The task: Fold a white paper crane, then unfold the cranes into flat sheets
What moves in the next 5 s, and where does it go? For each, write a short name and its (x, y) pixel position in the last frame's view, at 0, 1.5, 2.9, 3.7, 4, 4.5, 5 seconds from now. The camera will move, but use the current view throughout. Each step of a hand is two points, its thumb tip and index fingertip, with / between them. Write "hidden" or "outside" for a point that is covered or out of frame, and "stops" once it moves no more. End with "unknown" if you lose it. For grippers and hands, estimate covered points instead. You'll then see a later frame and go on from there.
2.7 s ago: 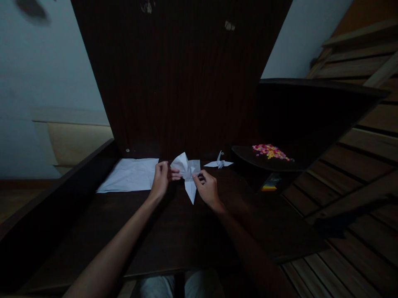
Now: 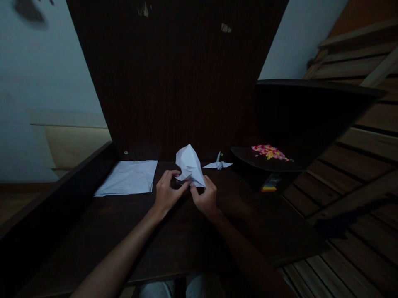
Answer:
white paper crane: (190, 166) (172, 165) (124, 177) (128, 177) stops
white paper crane: (218, 165) (218, 165) (218, 165) (218, 165) (218, 165) (218, 164) (186, 177)
left hand: (187, 181)/(181, 176) (151, 163)/(153, 170) (154, 165)/(148, 168) (153, 172)/(139, 166) (155, 173)/(139, 166) (158, 170)/(148, 159) (183, 177)/(182, 176)
right hand: (194, 184)/(192, 184) (194, 178)/(196, 175) (183, 184)/(183, 192) (182, 187)/(182, 193) (209, 170)/(210, 166) (220, 166)/(218, 164) (189, 183)/(183, 184)

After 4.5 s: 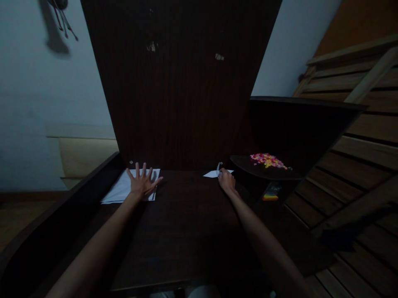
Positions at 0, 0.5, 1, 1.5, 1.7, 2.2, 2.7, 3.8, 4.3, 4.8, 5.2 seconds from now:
white paper crane: (218, 172) (187, 186) (186, 186) (182, 187) (182, 185) (186, 185) (187, 187) (191, 195) (195, 190) (195, 193) (193, 190)
left hand: (161, 178)/(152, 168) (185, 186)/(183, 185) (181, 185)/(180, 184) (174, 180)/(175, 182) (174, 179)/(173, 181) (186, 189)/(184, 179) (183, 187)/(184, 189) (186, 189)/(187, 187) (189, 193)/(189, 193) (192, 198)/(191, 189) (186, 194)/(188, 183)
right hand: (220, 175)/(218, 172) (190, 191)/(185, 192) (190, 197)/(184, 197) (191, 192)/(191, 193) (193, 190)/(193, 192) (193, 194)/(190, 194) (192, 194)/(190, 192) (199, 188)/(205, 181) (203, 185)/(214, 177) (200, 186)/(206, 181) (198, 188)/(204, 179)

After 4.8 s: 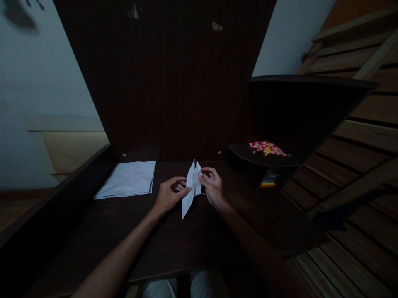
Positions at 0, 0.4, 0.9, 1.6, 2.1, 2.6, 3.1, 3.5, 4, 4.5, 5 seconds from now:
white paper crane: (192, 185) (191, 181) (188, 181) (188, 172) (187, 166) (186, 177) (187, 174) stops
left hand: (190, 189)/(188, 181) (183, 186)/(185, 174) (181, 180)/(178, 173) (184, 181)/(182, 175) (179, 178)/(179, 173) (183, 179)/(179, 173) (181, 178)/(183, 176) (184, 180)/(184, 180) (182, 182)/(182, 184) (183, 180)/(183, 186) (186, 187)/(188, 189)
right hand: (198, 177)/(204, 171) (196, 179)/(202, 170) (192, 183)/(194, 178) (196, 179)/(197, 172) (198, 177)/(197, 176) (195, 182)/(193, 179) (191, 183)/(192, 176) (197, 180)/(195, 175) (199, 176)/(198, 180) (197, 177)/(200, 172) (196, 179)/(197, 176)

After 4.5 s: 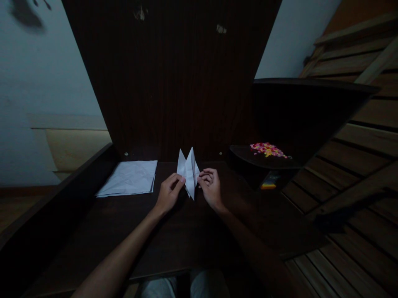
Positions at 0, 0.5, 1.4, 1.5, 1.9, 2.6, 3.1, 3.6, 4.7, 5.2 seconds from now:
white paper crane: (188, 173) (189, 173) (188, 178) (187, 177) (188, 174) (177, 167) (182, 172) (189, 173) (196, 169) (195, 174)
left hand: (185, 180)/(184, 186) (188, 187)/(189, 189) (179, 179)/(180, 173) (182, 180)/(180, 171) (175, 178)/(178, 172) (169, 171)/(168, 172) (174, 179)/(176, 177) (180, 174)/(177, 169) (187, 187)/(189, 183) (184, 187)/(186, 177)
right hand: (199, 177)/(201, 172) (198, 179)/(198, 176) (200, 181)/(195, 180) (198, 182)/(193, 181) (200, 182)/(194, 179) (202, 180)/(199, 169) (196, 181)/(195, 171) (200, 177)/(198, 177) (198, 181)/(200, 178) unknown

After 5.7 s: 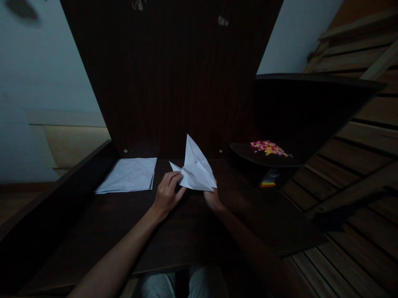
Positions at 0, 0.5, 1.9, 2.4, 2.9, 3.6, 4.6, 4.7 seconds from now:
white paper crane: (195, 169) (189, 163) (192, 164) (187, 167) (194, 167) (184, 173) (175, 165) (163, 161)
left hand: (184, 184)/(185, 177) (177, 179)/(182, 172) (180, 181)/(187, 167) (181, 180)/(187, 166) (178, 179)/(183, 165) (169, 172)/(172, 166) (156, 165)/(157, 166) (144, 161)/(145, 163)
right hand: (199, 179)/(199, 173) (195, 177)/(197, 175) (194, 177)/(195, 175) (192, 179)/(193, 176) (199, 173)/(201, 172) (195, 177)/(198, 177) (203, 171)/(203, 173) (202, 172)/(202, 172)

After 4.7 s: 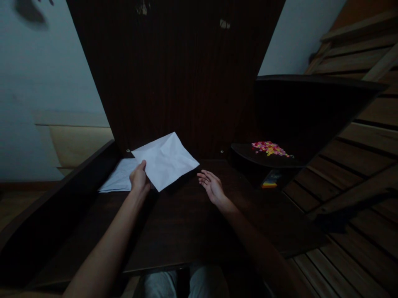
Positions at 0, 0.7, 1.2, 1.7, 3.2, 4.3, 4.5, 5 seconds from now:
white paper crane: (165, 161) (141, 173) (133, 172) stops
left hand: (146, 161)/(147, 162) (149, 187)/(152, 186) (140, 186)/(143, 177) unknown
right hand: (204, 172)/(203, 172) (199, 176)/(198, 176) (197, 178)/(196, 178) (196, 178)/(194, 179) (203, 175)/(200, 174) (192, 199)/(189, 185) stops

